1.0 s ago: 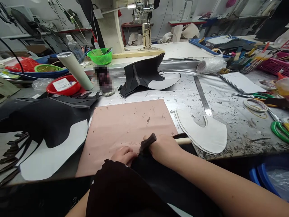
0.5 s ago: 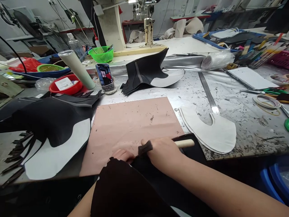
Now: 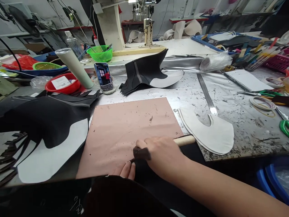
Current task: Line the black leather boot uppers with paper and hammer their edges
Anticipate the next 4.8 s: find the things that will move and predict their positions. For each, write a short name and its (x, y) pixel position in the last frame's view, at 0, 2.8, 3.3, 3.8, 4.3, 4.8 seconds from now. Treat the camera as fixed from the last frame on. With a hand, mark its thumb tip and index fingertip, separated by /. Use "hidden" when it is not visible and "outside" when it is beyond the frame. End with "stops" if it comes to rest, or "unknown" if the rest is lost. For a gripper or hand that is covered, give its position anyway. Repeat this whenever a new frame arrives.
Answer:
wooden-handled hammer: (156, 149) hidden hidden hidden (193, 134) (186, 121)
black and brown leather boot upper: (160, 193) (157, 71) stops
black leather boot upper: (50, 128) (12, 121) (96, 148) (163, 169) (160, 165) (164, 165)
left hand: (129, 175)/(137, 165) (40, 152)/(53, 145) unknown

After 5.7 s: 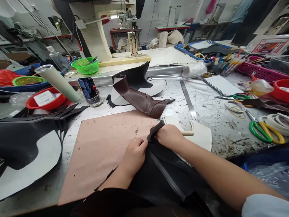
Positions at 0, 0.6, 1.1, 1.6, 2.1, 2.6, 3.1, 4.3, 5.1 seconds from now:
wooden-handled hammer: (165, 131) (165, 134) (166, 132) (164, 133) (167, 129) (162, 136) (162, 134) (155, 138) (154, 141)
black leather boot upper: (149, 184) (148, 183) (148, 184) (147, 186) (149, 185) (148, 187) (145, 191) (144, 195) (141, 198)
left hand: (143, 145)/(148, 148) (143, 145)/(145, 145) (143, 146)/(147, 149) (139, 149)/(141, 151) (138, 150)/(143, 151) (138, 149)/(141, 151) (138, 151)/(140, 156) (136, 152)/(139, 156) (129, 160)/(136, 160)
right hand: (160, 132)/(158, 132) (158, 135)/(156, 135) (158, 135)/(156, 137) (156, 134)/(154, 135) (155, 132)/(152, 134) (154, 137)/(152, 138) (155, 137)/(153, 139) (149, 141)/(147, 144) (148, 145)/(146, 148)

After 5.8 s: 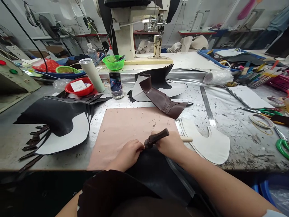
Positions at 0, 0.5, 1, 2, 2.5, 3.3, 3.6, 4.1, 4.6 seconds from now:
wooden-handled hammer: (165, 138) (165, 136) (159, 140) (149, 144) (143, 148) (131, 147) (133, 155) (128, 155) (126, 151)
black leather boot upper: (154, 181) (153, 182) (152, 186) (145, 190) (141, 192) (141, 196) (139, 198) (137, 195) (133, 189)
left hand: (140, 150)/(146, 152) (135, 152)/(142, 154) (132, 154)/(138, 156) (121, 162)/(125, 163) (122, 166)/(125, 164) (122, 178)/(125, 173) (114, 180)/(119, 175) (107, 172)/(111, 168) (109, 171)/(113, 167)
right hand: (159, 139)/(156, 141) (156, 140)/(153, 140) (154, 145)/(151, 148) (141, 148)/(138, 149) (137, 150)/(135, 152) (124, 152)/(124, 154) (128, 156)/(125, 159) (122, 158)/(120, 160) (118, 155)/(117, 158)

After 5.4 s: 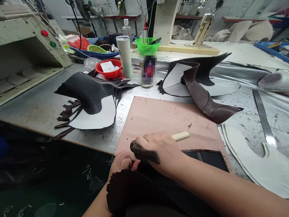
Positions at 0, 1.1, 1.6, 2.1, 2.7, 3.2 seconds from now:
black and brown leather boot upper: (198, 93) (198, 93) (198, 93) (190, 91) (229, 93) hidden
black leather boot upper: (167, 193) (210, 149) (177, 130) (193, 104) (217, 65) (217, 69)
left hand: (136, 161)/(132, 166) (170, 103)/(170, 105) (144, 109)/(146, 108) (160, 89)/(158, 94) (196, 47)/(192, 49) (204, 70)/(215, 46)

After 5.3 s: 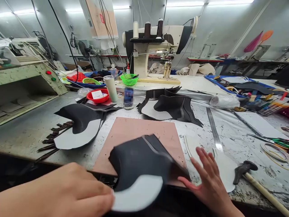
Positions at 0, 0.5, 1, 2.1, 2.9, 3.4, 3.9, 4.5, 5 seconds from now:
wooden-handled hammer: (255, 183) (255, 183) (260, 176) (189, 140) (185, 143) (183, 144) (181, 144) (178, 141) (179, 144)
right hand: (189, 172)/(189, 159) (224, 191)/(210, 175) (237, 159)/(237, 160) (181, 143)/(178, 145) (179, 143)/(176, 145) (178, 146)/(174, 148) (174, 144)/(170, 145) (170, 143)/(166, 145) (171, 146)/(168, 147)

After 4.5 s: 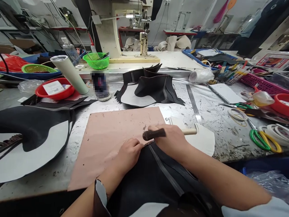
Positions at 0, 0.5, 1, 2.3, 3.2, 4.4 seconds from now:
wooden-handled hammer: (164, 133) (166, 135) (160, 139) (147, 144) (136, 150) (129, 159)
black leather boot upper: (147, 182) (146, 184) (144, 184) (138, 192) (134, 195) (132, 208)
left hand: (140, 146)/(144, 148) (138, 148)/(143, 151) (135, 150)/(140, 152) (120, 163)/(128, 164) (110, 169)/(118, 170) (105, 182)/(111, 177)
right hand: (156, 134)/(153, 137) (158, 136)/(155, 138) (156, 139)/(152, 141) (142, 147)/(138, 150) (132, 153)/(128, 155) (120, 161)/(119, 163)

